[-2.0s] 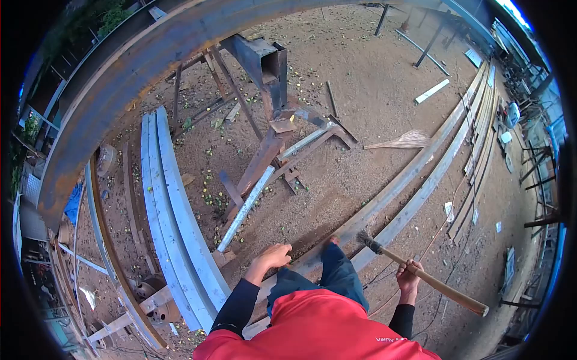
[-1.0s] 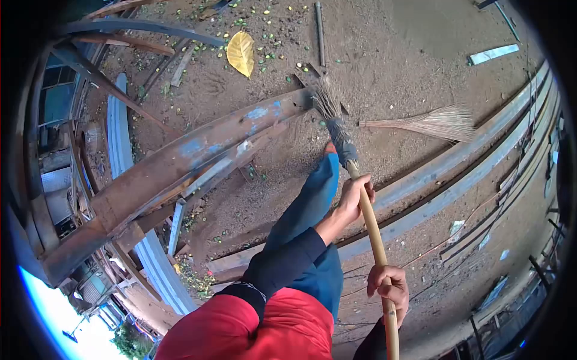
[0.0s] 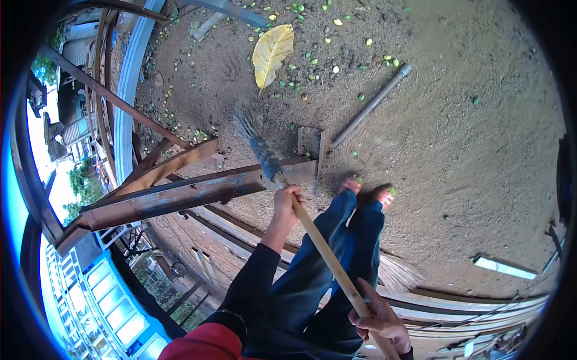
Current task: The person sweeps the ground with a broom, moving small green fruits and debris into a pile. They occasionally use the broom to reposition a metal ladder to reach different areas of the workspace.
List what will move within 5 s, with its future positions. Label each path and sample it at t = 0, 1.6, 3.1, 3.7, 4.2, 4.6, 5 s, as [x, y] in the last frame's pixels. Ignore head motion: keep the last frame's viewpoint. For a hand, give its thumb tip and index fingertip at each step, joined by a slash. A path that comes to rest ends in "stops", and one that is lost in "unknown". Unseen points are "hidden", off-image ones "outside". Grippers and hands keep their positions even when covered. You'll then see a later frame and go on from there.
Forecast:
wooden-handled broom: [302, 216] outside [422, 21] [436, 29] [417, 29] [426, 64] [450, 26]
left hand: [298, 186]/[294, 189] outside [445, 18]/outside [459, 41]/[417, 19] [429, 41]/[394, 26] [459, 71]/[405, 37] [446, 33]/[429, 25]
right hand: [358, 324]/[362, 282] [544, 238]/[539, 222] [530, 262]/[532, 232] [528, 263]/[532, 229] [529, 216]/[523, 183] [540, 278]/[530, 259] [555, 189]/[537, 161]

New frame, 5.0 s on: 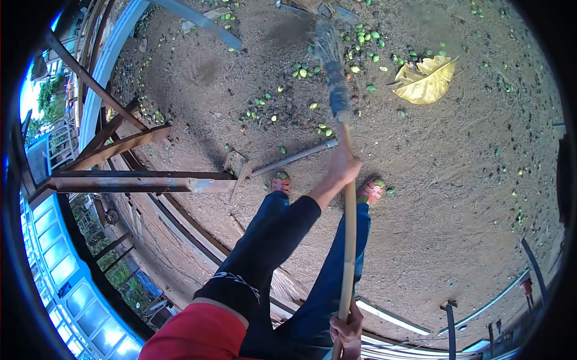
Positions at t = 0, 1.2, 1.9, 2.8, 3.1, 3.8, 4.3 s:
wooden-handled broom: [348, 162] [358, 193] [400, 168] [379, 172] [390, 161] [380, 194] [369, 223]
left hand: [352, 158]/[344, 141] [351, 234]/[332, 191] [407, 184]/[381, 145] [399, 192]/[372, 145] [390, 161]/[370, 125] unknown
right hand: [332, 320]/[344, 293] outside/[337, 359] [385, 346]/[402, 324] outside/[386, 336] [377, 339]/[388, 309] unknown

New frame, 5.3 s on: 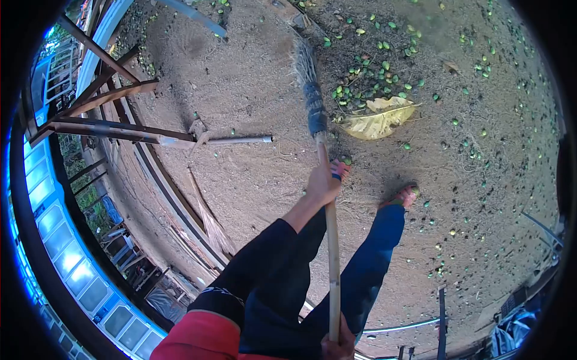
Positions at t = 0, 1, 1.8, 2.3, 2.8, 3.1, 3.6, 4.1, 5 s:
wooden-handled broom: [326, 175] [383, 236] [474, 185] [436, 121] [373, 235] [370, 45] [358, 271] [388, 219] [418, 313]
large yellow leaf: [379, 119] [379, 119] [448, 102] [493, 42] outside stops
cluster of small green fruits: [368, 74] [368, 74] [405, 36] [423, 30] stops
left hand: [332, 179]/[318, 144] [388, 253]/[374, 215] [472, 168]/[450, 141] [452, 130]/[447, 87] [365, 246]/[390, 219] [387, 60]/[408, 43] [346, 295]/[366, 267] [350, 263]/[391, 204] [382, 352]/[395, 332]
right hand: [323, 341]/[335, 318] outside/[363, 358] [481, 317]/[489, 299] [361, 319]/[376, 294] [380, 297]/[385, 289] [353, 308]/[357, 303] [380, 253]/[378, 245] [421, 237]/[426, 223] [425, 307]/[424, 296]

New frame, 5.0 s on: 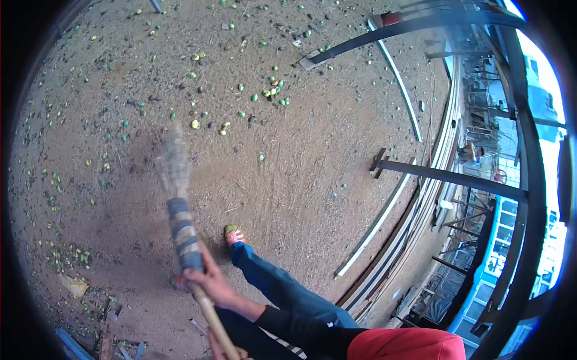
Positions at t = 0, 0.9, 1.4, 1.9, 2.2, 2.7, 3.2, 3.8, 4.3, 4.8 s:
wooden-handled broom: [197, 288] [278, 200] [181, 248] [277, 197] [229, 161] [292, 80] [337, 18] outside [351, 3] [287, 13]
left hand: outside/[217, 340] [312, 340]/[283, 313] [286, 348]/[287, 347] [381, 303]/[339, 303] [430, 262]/[393, 275] [408, 129]/[361, 125] [417, 55]/[373, 48] outside outside [436, 20]/[399, 25]
right hand: [188, 274]/[201, 244] [267, 213]/[283, 182] [178, 261]/[181, 222] [269, 209]/[273, 179] [240, 146]/[226, 112] [287, 93]/[287, 80] [328, 22]/[329, 19] [294, 2]/[301, 6] [343, 15]/[345, 16] [277, 15]/[272, 22]

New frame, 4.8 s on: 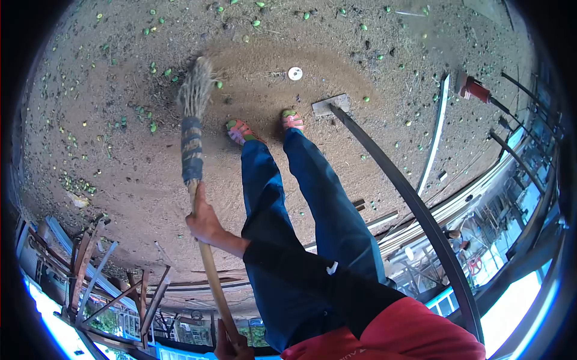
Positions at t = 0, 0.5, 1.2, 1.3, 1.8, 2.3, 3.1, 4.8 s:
wooden-handled broom: [199, 220] [359, 166] [217, 193] [272, 170] [343, 120] [204, 171] [315, 93] [137, 205]
left hand: [244, 339]/[220, 320] [323, 233]/[332, 191] [249, 335]/[230, 309] [261, 323]/[250, 294] [323, 220]/[321, 176] [270, 336]/[250, 314] [302, 206]/[292, 154] [203, 315]/[202, 300]
right hand: [193, 216]/[208, 181] [371, 125]/[379, 118] [215, 192]/[235, 154] [266, 170]/[292, 137] [343, 95]/[355, 86] [203, 173]/[221, 120] [316, 57]/[331, 48] [131, 214]/[137, 184]

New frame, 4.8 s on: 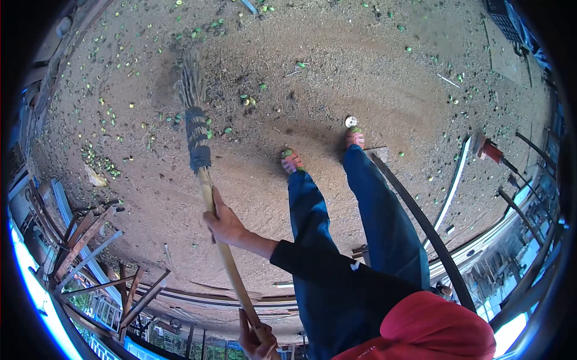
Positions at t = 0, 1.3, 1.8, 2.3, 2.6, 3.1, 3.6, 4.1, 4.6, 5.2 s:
wooden-handled broom: [214, 207] [235, 245] [208, 212] [125, 204] [244, 260] [147, 224] [191, 269] [159, 237] [158, 244] [139, 225]
left hand: [255, 323]/[251, 309] [243, 301]/[228, 266] [213, 256]/[202, 222] [134, 211]/[119, 182] [237, 301]/[231, 261] [154, 236]/[139, 207] [200, 305]/[185, 273] [168, 253]/[154, 221] [174, 279]/[155, 248] [145, 235]/[133, 206]
right hand: [211, 214]/[220, 187] [250, 188]/[250, 188] [204, 171]/[216, 158] [288, 143]/[287, 134] [363, 173]/[363, 165] [337, 168]/[339, 160] [334, 176]/[335, 166] [362, 152]/[360, 141] [376, 167]/[375, 159] [388, 144]/[386, 137]

